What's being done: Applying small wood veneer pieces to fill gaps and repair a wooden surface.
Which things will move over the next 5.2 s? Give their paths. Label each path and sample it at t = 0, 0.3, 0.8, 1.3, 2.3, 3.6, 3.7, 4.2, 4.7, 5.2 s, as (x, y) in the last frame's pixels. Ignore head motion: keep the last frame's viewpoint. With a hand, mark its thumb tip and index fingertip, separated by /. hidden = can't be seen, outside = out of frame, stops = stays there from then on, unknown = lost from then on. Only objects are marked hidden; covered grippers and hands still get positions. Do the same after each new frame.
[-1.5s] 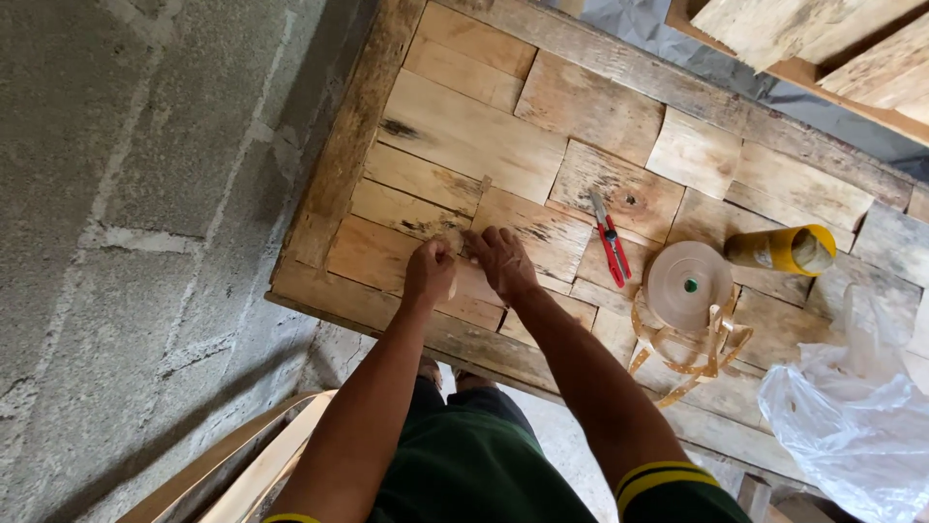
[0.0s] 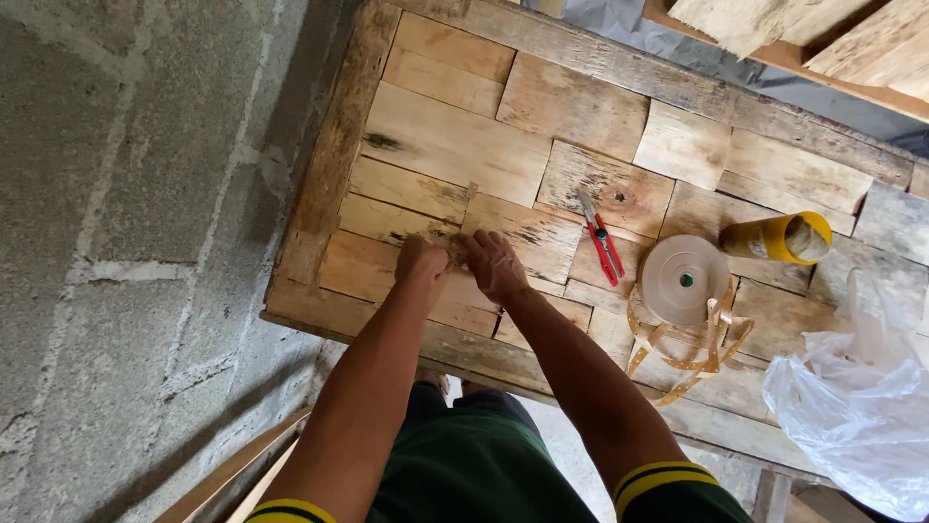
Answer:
short strip of tan veneer tape: (451, 256) (453, 255) (454, 258) (456, 259) (456, 255) (447, 251) (445, 249) (445, 252) (436, 249) (436, 280)
left hand: (436, 250)/(422, 251) (440, 253)/(435, 267) (438, 254)/(430, 262) (444, 249)/(440, 258) (446, 256)/(442, 264) (441, 248)/(432, 248) (439, 250)/(434, 258) (442, 251)/(430, 256) (442, 253)/(428, 259) (431, 259)/(424, 250)
right hand: (468, 261)/(455, 236) (468, 260)/(459, 234) (469, 261)/(454, 245) (468, 263)/(455, 244) (470, 265)/(458, 249) (470, 259)/(457, 245) (470, 260)/(458, 247) (483, 267)/(455, 243) (488, 265)/(455, 235) (477, 251)/(465, 242)

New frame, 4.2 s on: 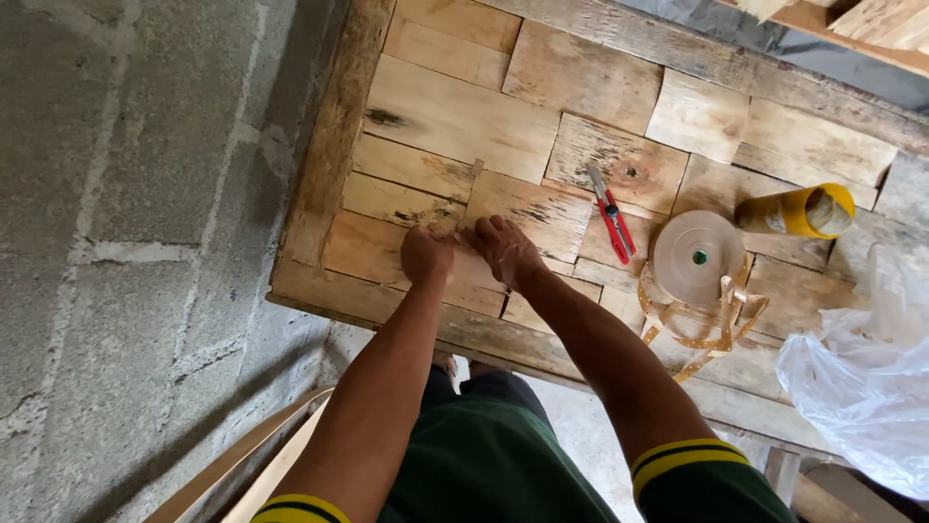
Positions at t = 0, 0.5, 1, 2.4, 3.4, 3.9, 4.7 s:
short strip of tan veneer tape: (451, 238) (442, 235) (443, 267) (452, 299) (410, 290) (443, 266) (451, 240)
left hand: (448, 237)/(435, 242) (448, 239)/(434, 246) (437, 245)/(430, 236) (452, 298)/(443, 275) (419, 287)/(414, 293) (445, 268)/(440, 273) (447, 242)/(440, 255)
right hand: (491, 253)/(461, 229) (495, 250)/(461, 221) (485, 237)/(472, 227) (454, 304)/(453, 296) (458, 292)/(468, 246) stops

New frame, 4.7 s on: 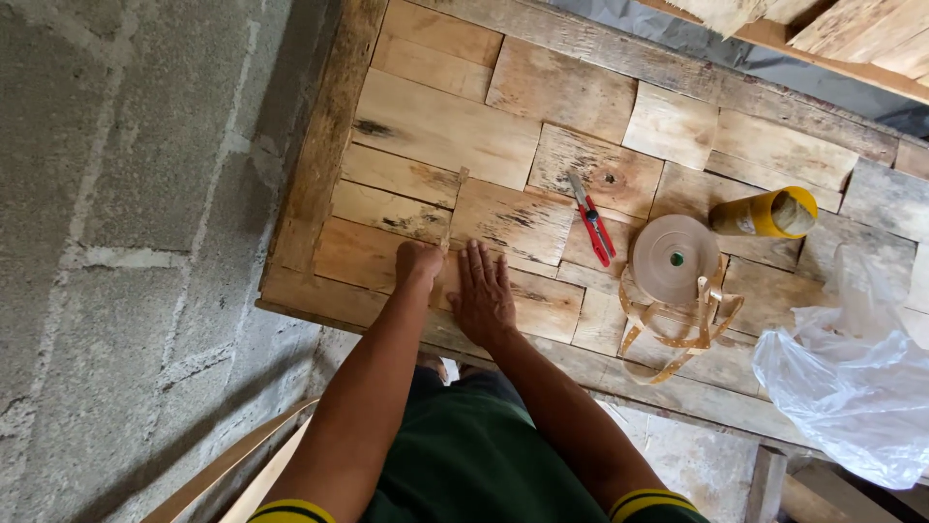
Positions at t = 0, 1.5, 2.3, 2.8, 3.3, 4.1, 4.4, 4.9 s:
red utility knife: (591, 218) (591, 218) (591, 218) (591, 218) (591, 218) (591, 222) (555, 233) (479, 262)
short strip of tan veneer tape: (444, 247) (452, 254) (449, 264) (447, 262) (449, 260) (438, 281) stops
right hand: (448, 293)/(464, 249) (459, 303)/(464, 256) (458, 300)/(451, 246) (461, 295)/(450, 240) (470, 295)/(454, 256) (582, 215)/(598, 221) (558, 244)/(550, 231) (488, 270)/(482, 261)

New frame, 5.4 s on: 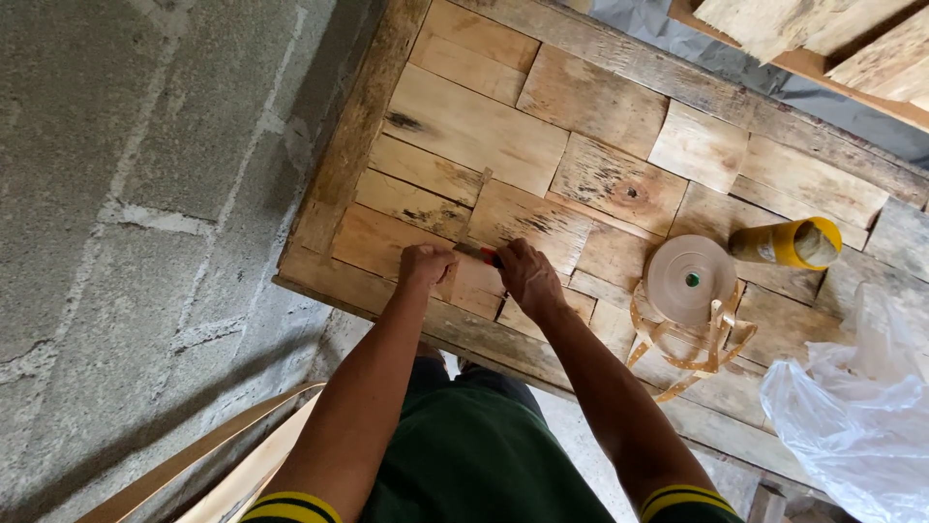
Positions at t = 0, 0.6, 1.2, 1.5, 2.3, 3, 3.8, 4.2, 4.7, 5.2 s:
red utility knife: (495, 257) (495, 260) (587, 240) stops
short strip of tan veneer tape: (450, 276) (448, 276) (342, 274) (277, 311) (336, 288) (403, 290) (447, 290) (457, 261) (456, 225) (472, 211)
left hand: (453, 253)/(447, 267) (450, 252)/(448, 257) (344, 264)/(348, 265) (270, 316)/(272, 312) (329, 286)/(338, 284) (389, 282)/(405, 288) (446, 291)/(449, 286) (458, 261)/(460, 267) (436, 238)/(431, 242) (467, 220)/(469, 220)
right hand: (500, 265)/(498, 256) (505, 268)/(501, 261) (580, 248)/(593, 238) (482, 266)/(498, 237) (434, 281)/(441, 240) (404, 293)/(409, 288) (449, 295)/(451, 289) (464, 258)/(462, 251) (476, 211)/(473, 202) (480, 205)/(475, 198)

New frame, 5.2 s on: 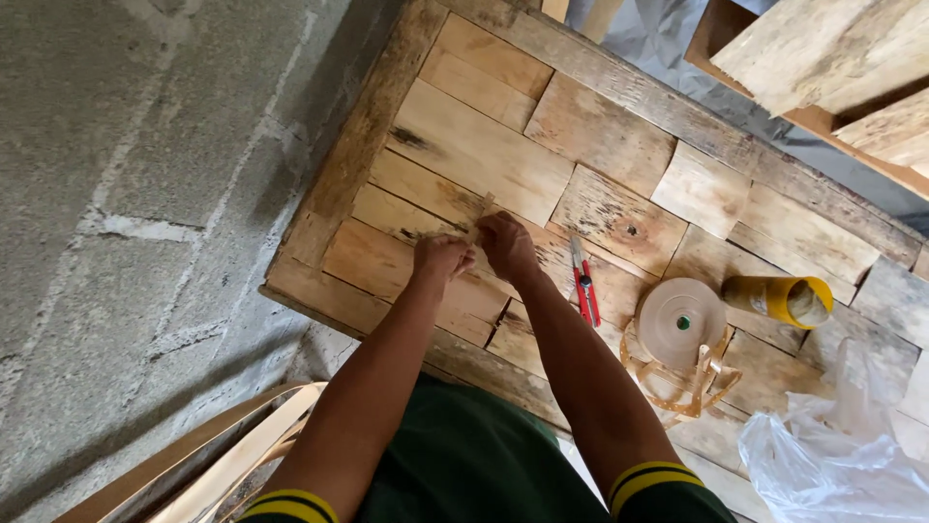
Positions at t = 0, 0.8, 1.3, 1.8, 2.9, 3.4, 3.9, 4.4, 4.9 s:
red utility knife: (584, 279) (584, 279) (584, 279) (584, 279) (581, 273) (505, 247) (497, 246) (495, 244) (515, 251)
right hand: (482, 234)/(478, 226) (483, 235)/(481, 223) (477, 224)/(479, 224) (484, 220)/(488, 219) (578, 276)/(593, 269) (513, 252)/(508, 238) (500, 243)/(508, 243) (508, 251)/(499, 238) (523, 255)/(516, 246)

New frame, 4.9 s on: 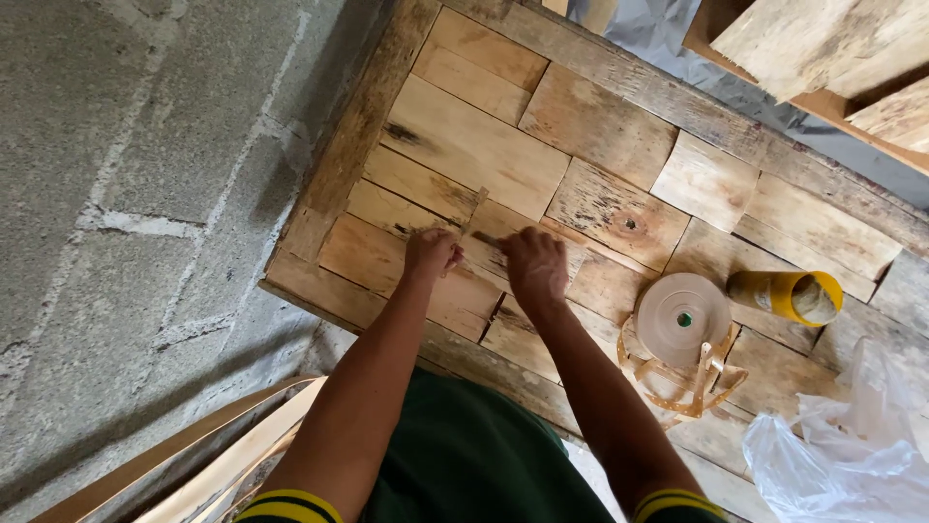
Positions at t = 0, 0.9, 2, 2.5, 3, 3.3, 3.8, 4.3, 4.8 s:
red utility knife: (508, 248) (562, 260) (562, 260) (562, 260) (562, 260) (562, 260) (562, 260) hidden hidden
short strip of tan veneer tape: (459, 248) (337, 335) (412, 342) (415, 309) (411, 260) (416, 246) (463, 248) (453, 210) (412, 124)
left hand: (452, 236)/(456, 240) (328, 328)/(332, 324) (381, 335)/(404, 306) (383, 320)/(407, 289) (374, 267)/(394, 240) (380, 252)/(404, 226) (417, 270)/(419, 227) (422, 223)/(418, 183) (414, 132)/(408, 127)
right hand: (512, 252)/(505, 243) (431, 288)/(441, 239) (458, 338)/(441, 334) (440, 329)/(430, 331) (440, 286)/(431, 277) (447, 266)/(439, 270) (497, 250)/(493, 254) (477, 201)/(482, 204) (420, 105)/(421, 105)

